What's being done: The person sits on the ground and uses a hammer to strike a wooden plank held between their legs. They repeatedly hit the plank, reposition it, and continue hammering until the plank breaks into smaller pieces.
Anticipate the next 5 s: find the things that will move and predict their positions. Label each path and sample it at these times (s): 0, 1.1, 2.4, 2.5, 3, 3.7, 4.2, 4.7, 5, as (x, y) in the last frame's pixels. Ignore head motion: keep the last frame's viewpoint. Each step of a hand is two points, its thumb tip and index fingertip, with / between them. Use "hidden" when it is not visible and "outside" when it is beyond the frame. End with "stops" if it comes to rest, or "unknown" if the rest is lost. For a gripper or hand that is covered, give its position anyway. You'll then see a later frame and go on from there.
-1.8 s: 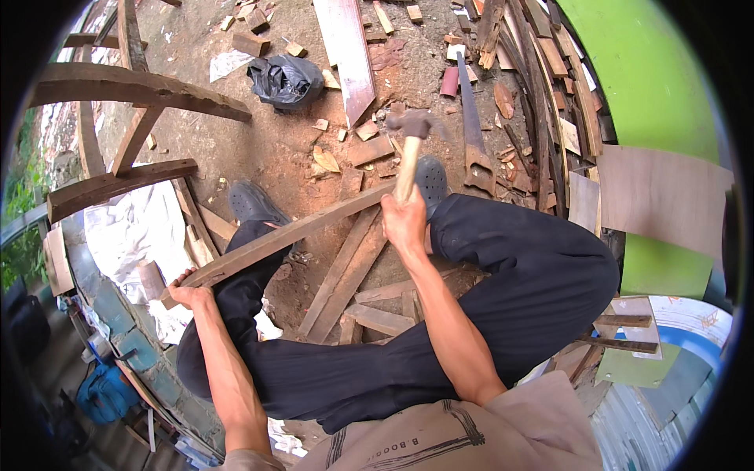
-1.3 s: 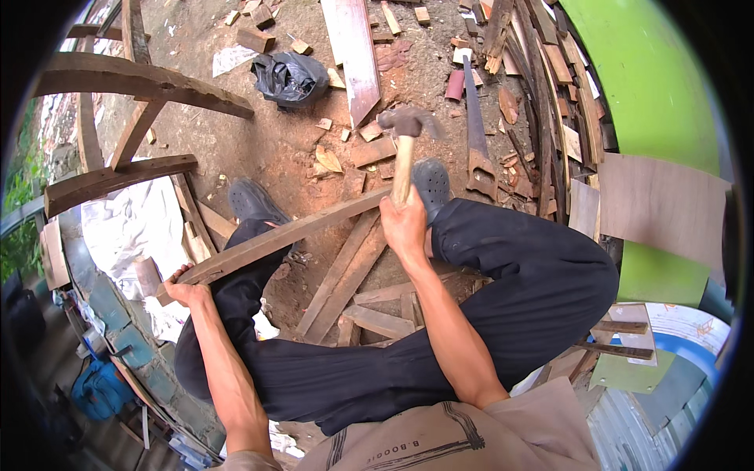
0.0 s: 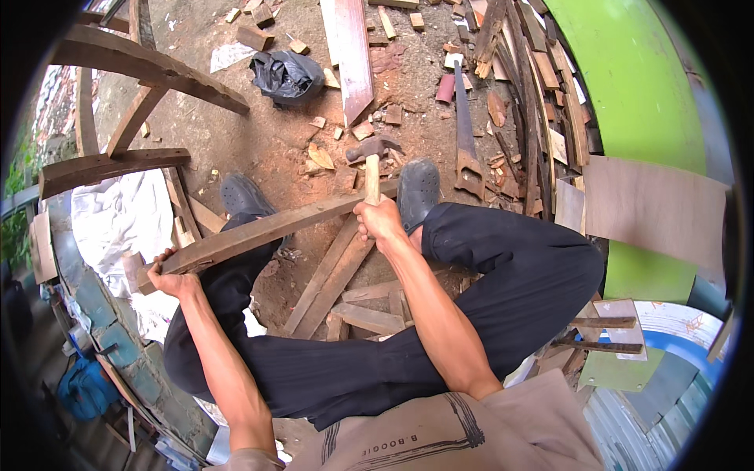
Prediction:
claw hammer with wooden handle: (372, 173) (372, 187) (411, 171) (412, 171) (546, 119) outside (329, 29) (322, 9) outside
long brown wooden plank: (266, 231) (266, 232) (239, 266) (239, 271) (350, 152) (345, 173) (263, 171) (255, 193) (233, 197)
left hand: (155, 266)/(158, 260) (144, 276)/(148, 261) (122, 403)/(104, 376) (123, 409)/(106, 384) (181, 271)/(200, 249) (399, 62)/outside (226, 24)/(210, 37) outside/(153, 29) unknown
right hand: (357, 215)/(362, 212) (362, 224)/(367, 221) (378, 173)/(384, 183) (378, 166)/(380, 177) (487, 88)/(498, 86) (375, 111)/(372, 59) (276, 151)/(294, 107) (276, 148)/(295, 112) (281, 124)/(300, 100)

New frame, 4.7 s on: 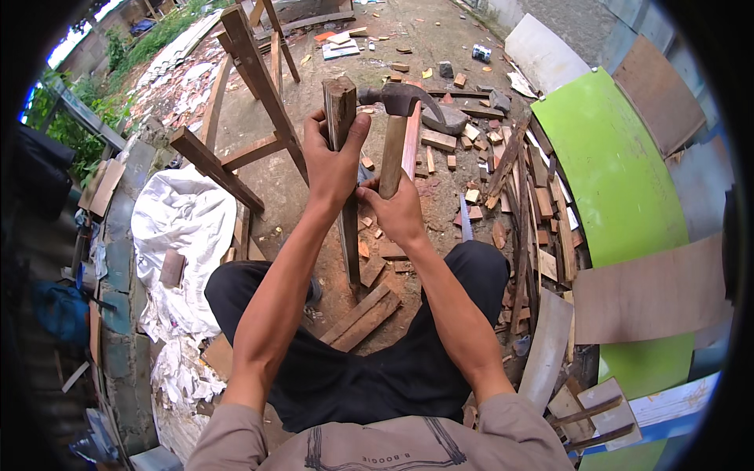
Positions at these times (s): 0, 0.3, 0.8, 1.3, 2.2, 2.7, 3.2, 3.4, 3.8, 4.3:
claw hammer with wooden handle: (395, 138) (412, 138) (468, 150) (401, 164) (351, 235) (349, 236) (345, 232) (352, 232) (354, 239) (361, 240)
long brown wooden plank: (348, 200) (344, 191) (243, 174) (263, 204) (265, 219) (267, 227) (264, 229) (264, 229) (261, 228) (250, 230)
left hand: (365, 118)/(342, 116) (363, 104)/(340, 99) (168, 144)/(188, 120) (225, 183)/(227, 158) (251, 185)/(248, 167) (243, 198)/(245, 179) (234, 201)/(236, 183) (243, 203)/(246, 184) (238, 211)/(241, 190) (219, 209)/(224, 192)
right hand: (359, 191)/(372, 180) (368, 178)/(377, 173) (431, 162)/(434, 166) (387, 197)/(392, 193) (352, 271)/(358, 262) (345, 273)/(352, 260) (339, 270)/(347, 259) (331, 273)/(341, 266) (345, 278)/(353, 278) (343, 277)/(350, 280)

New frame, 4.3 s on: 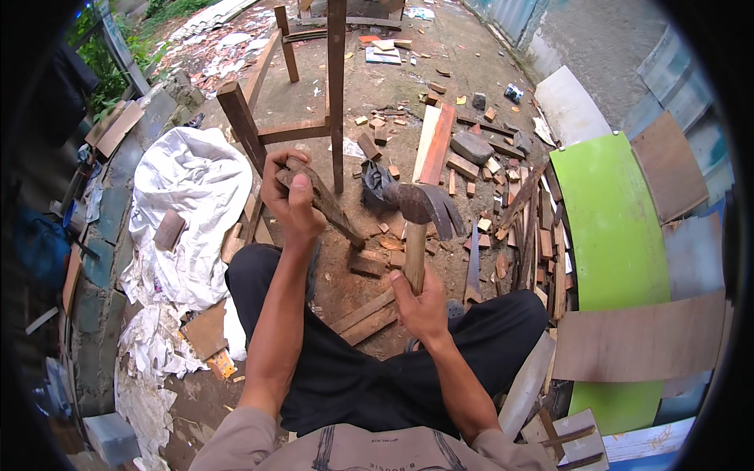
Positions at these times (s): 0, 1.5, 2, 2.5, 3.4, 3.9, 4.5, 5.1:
claw hammer with wooden handle: (416, 241) (386, 265) (404, 265) (415, 252) (392, 236) (394, 237) (363, 260) (392, 234)
long brown wooden plank: (325, 205) (333, 221) (327, 219) (296, 215) (281, 245) (283, 282) (285, 274) (350, 232)
left hand: (300, 173)/(303, 158) (313, 208)/(321, 183) (305, 204)/(311, 183) (251, 191)/(265, 171) (245, 219)/(221, 230) (259, 268)/(253, 266) (289, 296)/(298, 260) (330, 251)/(316, 236)
right hand: (393, 273)/(396, 277) (382, 299)/(390, 302) (377, 285)/(382, 297) (376, 275)/(381, 291) (383, 273)/(389, 282) (379, 270)/(386, 270) (338, 314)/(350, 275) (351, 266)/(368, 259)

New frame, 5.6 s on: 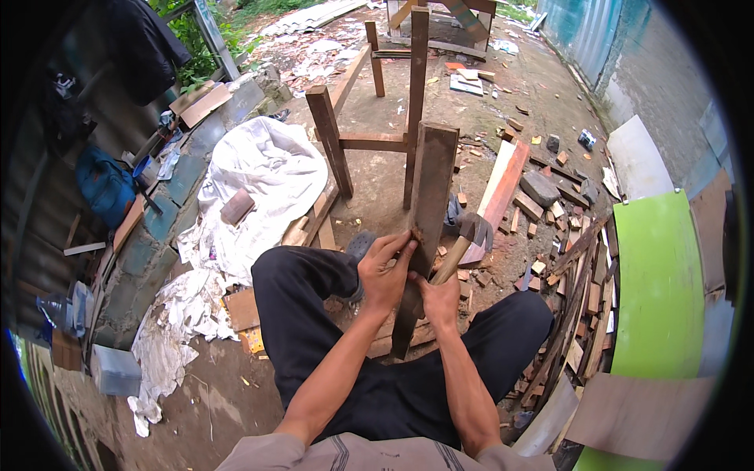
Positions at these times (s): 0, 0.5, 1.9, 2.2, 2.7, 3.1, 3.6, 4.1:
claw hammer with wooden handle: (457, 252) (459, 252) (465, 256) (482, 254) (480, 260) (486, 265) (470, 269) (435, 296)
long brown wooden plank: (424, 235) (425, 238) (437, 241) (458, 238) (413, 232) (331, 205) (377, 239) (398, 208)
left hand: (413, 244)/(407, 233) (415, 241)/(410, 237) (431, 245)/(424, 247) (429, 292)/(416, 272) (410, 284)/(393, 268) (356, 216)/(343, 218) (391, 250)/(379, 253) (381, 223)/(409, 240)
right hand: (412, 273)/(429, 271) (415, 270)/(432, 271) (424, 269)/(436, 269) (443, 258)/(452, 253) (457, 259)/(453, 261) (464, 264)/(460, 266) (448, 276)/(448, 280) (409, 320)/(427, 316)

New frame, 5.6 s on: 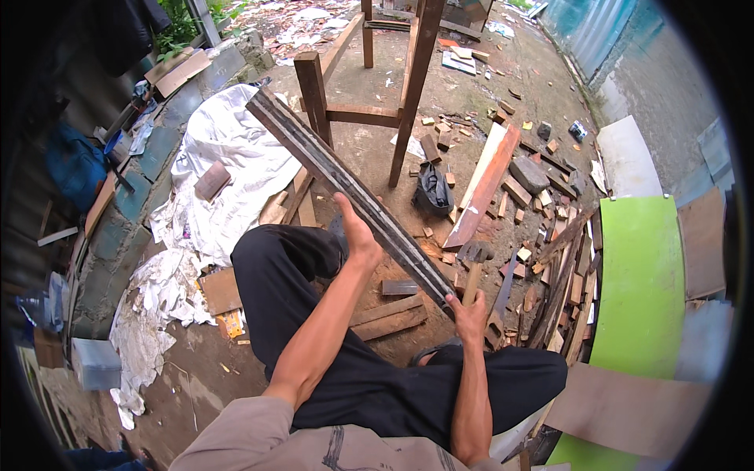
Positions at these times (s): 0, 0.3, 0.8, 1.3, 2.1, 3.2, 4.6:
claw hammer with wooden handle: (474, 277) (476, 277) (468, 277) (446, 281) (447, 284) (525, 246) (470, 248)
long brown wooden plank: (357, 203) (359, 208) (350, 224) (329, 228) (338, 200) (380, 193) (432, 222)
left hand: (335, 194)/(370, 197) (348, 189)/(364, 196) (316, 209)/(350, 212) (298, 226)/(357, 235) (262, 174)/(331, 150) (368, 148)/(369, 144) (393, 155)/(407, 135)
right hand: (450, 295)/(465, 292) (454, 295)/(468, 292) (451, 298)/(467, 297) (432, 304)/(450, 297) (425, 308)/(444, 298) (515, 265)/(521, 270) (449, 269)/(432, 269)

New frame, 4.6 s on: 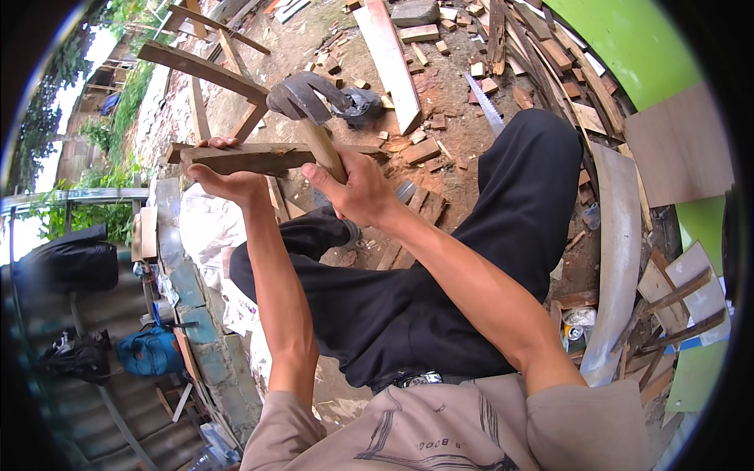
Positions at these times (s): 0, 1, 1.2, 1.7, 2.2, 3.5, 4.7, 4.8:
claw hammer with wooden handle: (318, 139) (336, 159) (307, 150) (326, 152) (363, 190) (413, 217) hidden hidden
long brown wooden plank: (283, 155) (269, 169) (254, 168) (255, 180) (256, 207) (276, 239) (436, 113) (447, 122)
left hand: (185, 176)/(204, 142) (190, 171)/(204, 152) (195, 164)/(208, 147) (188, 193)/(202, 167) (193, 251)/(208, 213) (240, 294)/(228, 276) (467, 42)/(447, 40) (454, 67)/(440, 48)
right hand: (307, 175)/(320, 181) (341, 190)/(351, 190) (307, 179)/(322, 181) (323, 187)/(339, 193) (364, 220)/(376, 228) (410, 236)/(418, 242) (397, 188)/(410, 173) (403, 187)/(416, 172)

